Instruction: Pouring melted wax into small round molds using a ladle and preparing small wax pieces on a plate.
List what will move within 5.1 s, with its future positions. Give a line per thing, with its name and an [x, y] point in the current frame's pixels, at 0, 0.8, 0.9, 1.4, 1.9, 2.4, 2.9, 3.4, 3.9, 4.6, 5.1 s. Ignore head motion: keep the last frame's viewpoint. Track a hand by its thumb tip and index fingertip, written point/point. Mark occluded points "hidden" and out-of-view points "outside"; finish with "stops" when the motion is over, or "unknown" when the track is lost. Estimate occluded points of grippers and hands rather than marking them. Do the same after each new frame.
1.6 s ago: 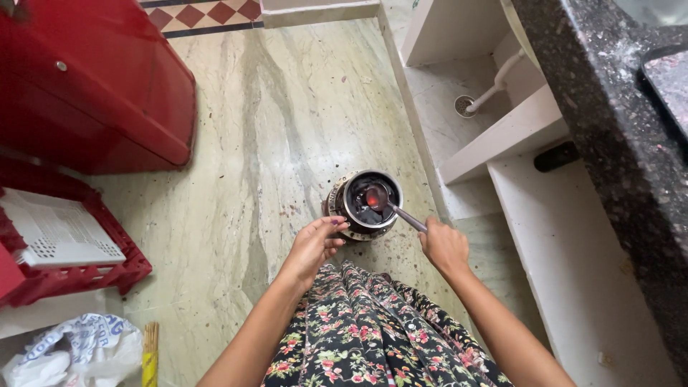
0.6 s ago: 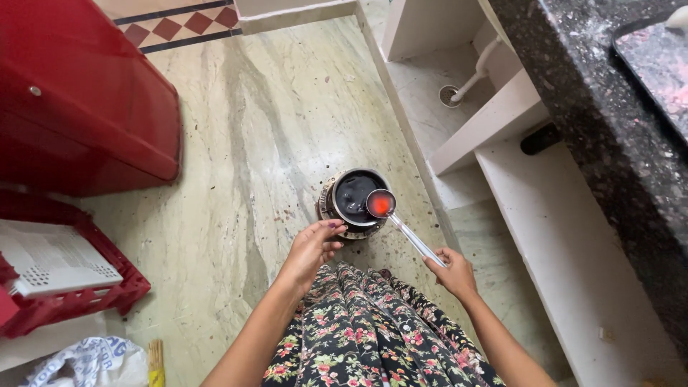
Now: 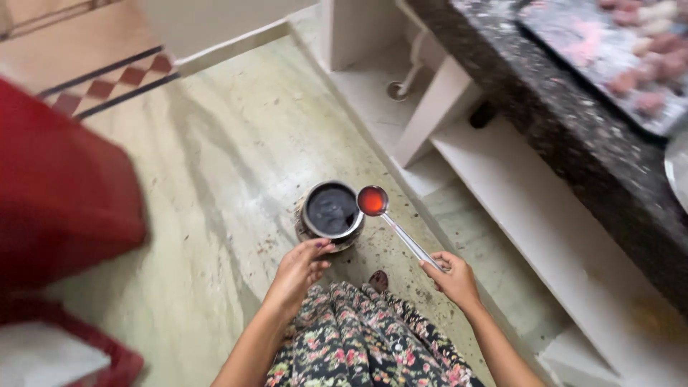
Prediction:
steel ladle: [399, 231] outside outside outside outside outside outside outside outside outside outside
left hand: [316, 245]/[327, 243] [547, 279]/[553, 283] [607, 306]/[612, 312] outside outside outside outside outside outside outside outside
right hand: [422, 264]/[427, 264] outside outside outside outside outside outside outside outside outside outside

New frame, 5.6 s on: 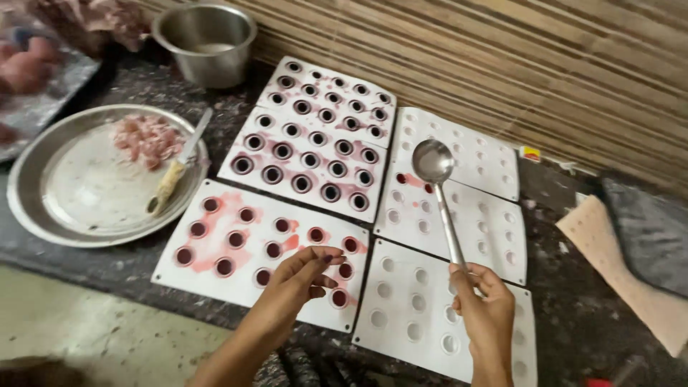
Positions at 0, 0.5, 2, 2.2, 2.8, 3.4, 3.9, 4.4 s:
steel ladle: [444, 211] [186, 278] outside outside outside outside [378, 259] [460, 231]
left hand: [324, 258]/[339, 260] [123, 371]/[152, 357] outside outside outside outside [203, 368]/[234, 370] [314, 274]/[331, 282]
right hand: [452, 270]/[458, 267] [223, 338]/[238, 322] outside outside outside outside [402, 341]/[415, 331] [469, 282]/[475, 287]

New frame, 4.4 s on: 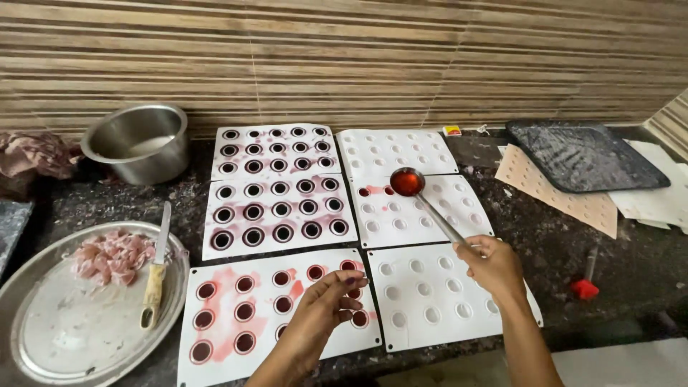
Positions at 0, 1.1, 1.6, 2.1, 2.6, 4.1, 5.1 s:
steel ladle: [432, 212] [437, 208] [446, 202] [454, 201] [458, 203] [440, 200] [432, 207]
left hand: [347, 280]/[361, 282] [351, 246]/[363, 247] [340, 238]/[351, 238] [374, 185]/[368, 180] [374, 181]/[369, 177] [375, 175]/[378, 177] [374, 176]/[377, 177]
right hand: [454, 246]/[459, 249] [457, 242]/[465, 241] [469, 236]/[473, 239] [476, 236]/[480, 238] [477, 237]/[484, 238] [466, 236]/[471, 231] [456, 244]/[459, 245]

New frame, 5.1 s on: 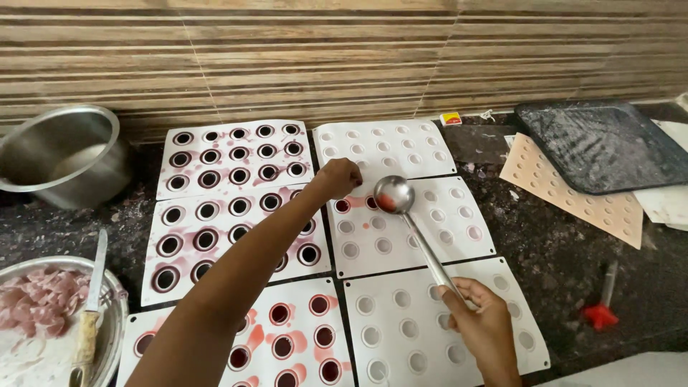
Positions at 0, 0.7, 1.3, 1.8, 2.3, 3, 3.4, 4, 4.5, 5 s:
steel ladle: [417, 234] [442, 229] [467, 223] [457, 227] [420, 215] [424, 232] [416, 239] [471, 225] [453, 225] [433, 247]
left hand: [355, 181]/[359, 182] [355, 180]/[359, 181] [354, 179]/[358, 180] [354, 179]/[358, 179] [353, 179]/[357, 180] [356, 179]/[358, 179] [358, 178]/[360, 179] [355, 179]/[360, 180] [356, 178]/[358, 174] [196, 318]/[201, 294]
right hand: [442, 288]/[448, 285] [459, 281]/[471, 277] [482, 278]/[496, 272] [481, 282]/[491, 274] [454, 261]/[459, 253] [453, 286]/[461, 275] [444, 293]/[447, 287] [486, 278]/[498, 272] [482, 281]/[489, 273] [445, 303]/[446, 298]

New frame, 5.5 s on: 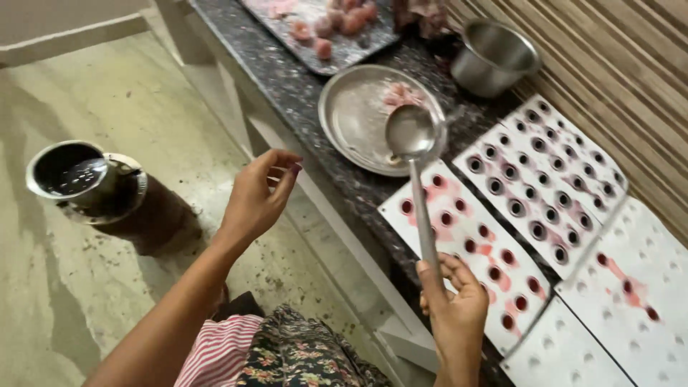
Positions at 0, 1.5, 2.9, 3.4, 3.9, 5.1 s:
steel ladle: [419, 199] [107, 185] [331, 160] outside outside outside
left hand: [297, 171]/[299, 162] outside [261, 176]/[268, 168] [543, 311]/[554, 307] [684, 366]/[686, 356] [678, 351]/[671, 348]
right hand: [423, 268]/[431, 259] [127, 200]/[139, 197] [338, 225]/[348, 222] outside outside outside

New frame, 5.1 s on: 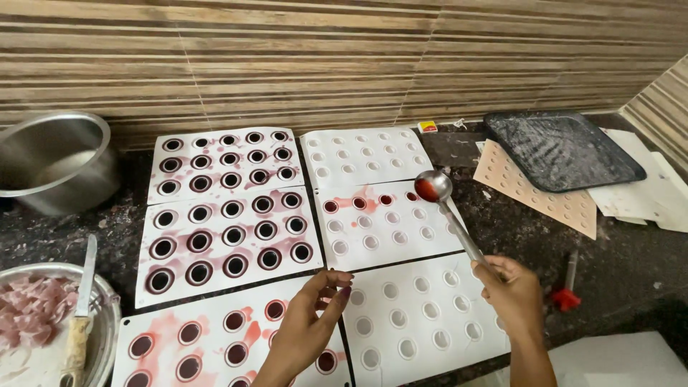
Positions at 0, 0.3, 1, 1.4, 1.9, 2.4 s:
steel ladle: [455, 224] [472, 222] [475, 220] [476, 221] [473, 220] [456, 221]
right hand: [475, 265]/[479, 262] [486, 262]/[495, 259] [489, 262]/[500, 258] [490, 265]/[504, 257] [490, 266]/[501, 259] [474, 267]/[487, 260]

